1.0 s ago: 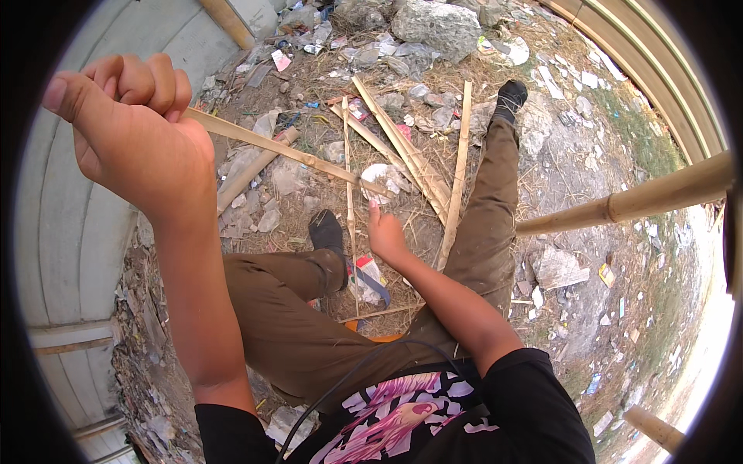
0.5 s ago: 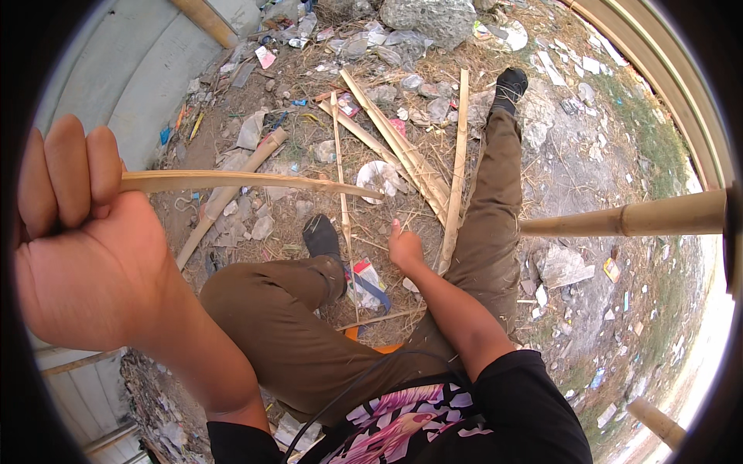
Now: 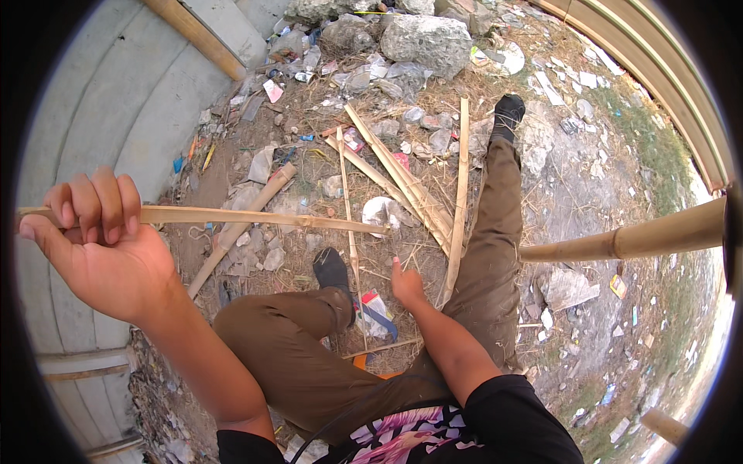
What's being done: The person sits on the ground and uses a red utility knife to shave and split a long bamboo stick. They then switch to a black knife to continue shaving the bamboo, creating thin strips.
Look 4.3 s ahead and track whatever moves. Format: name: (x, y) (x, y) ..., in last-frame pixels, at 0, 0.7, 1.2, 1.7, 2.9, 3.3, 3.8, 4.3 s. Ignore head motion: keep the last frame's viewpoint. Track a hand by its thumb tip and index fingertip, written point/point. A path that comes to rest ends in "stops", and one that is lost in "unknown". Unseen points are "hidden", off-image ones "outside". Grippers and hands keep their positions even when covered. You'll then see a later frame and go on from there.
long bamboo strip: (221, 216) (212, 242) (218, 239) (206, 198) (174, 251) (191, 245) (222, 226) (212, 226)
long dark-bladed knife: (394, 246) (384, 241) (386, 256) (379, 221) (361, 260) (371, 261) (377, 257) (374, 262)
left hand: (30, 220)/(72, 210) (244, 199)/(255, 237) (271, 204)/(269, 246) (235, 198)/(257, 205) (146, 254)/(201, 262) (139, 240)/(191, 247) (123, 195)/(167, 217) (113, 195)/(153, 217)
right hand: (397, 260)/(403, 282) (388, 258)/(396, 278) (389, 272)/(398, 292) (387, 248)/(392, 272) (364, 279)/(372, 299) (373, 272)/(381, 293) (387, 274)/(394, 289) (385, 274)/(391, 290)

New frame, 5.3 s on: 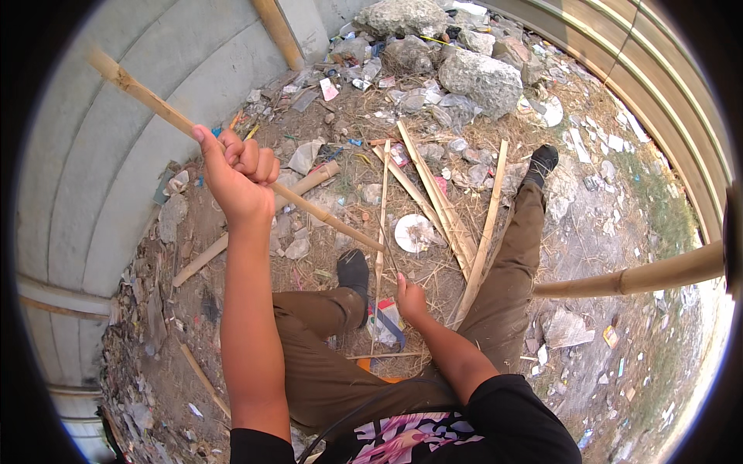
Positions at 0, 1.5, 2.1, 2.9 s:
long dark-bladed knife: (392, 262) (399, 276) (400, 250) (406, 260)
right hand: (402, 274)/(402, 293) (404, 290)/(412, 295) stops

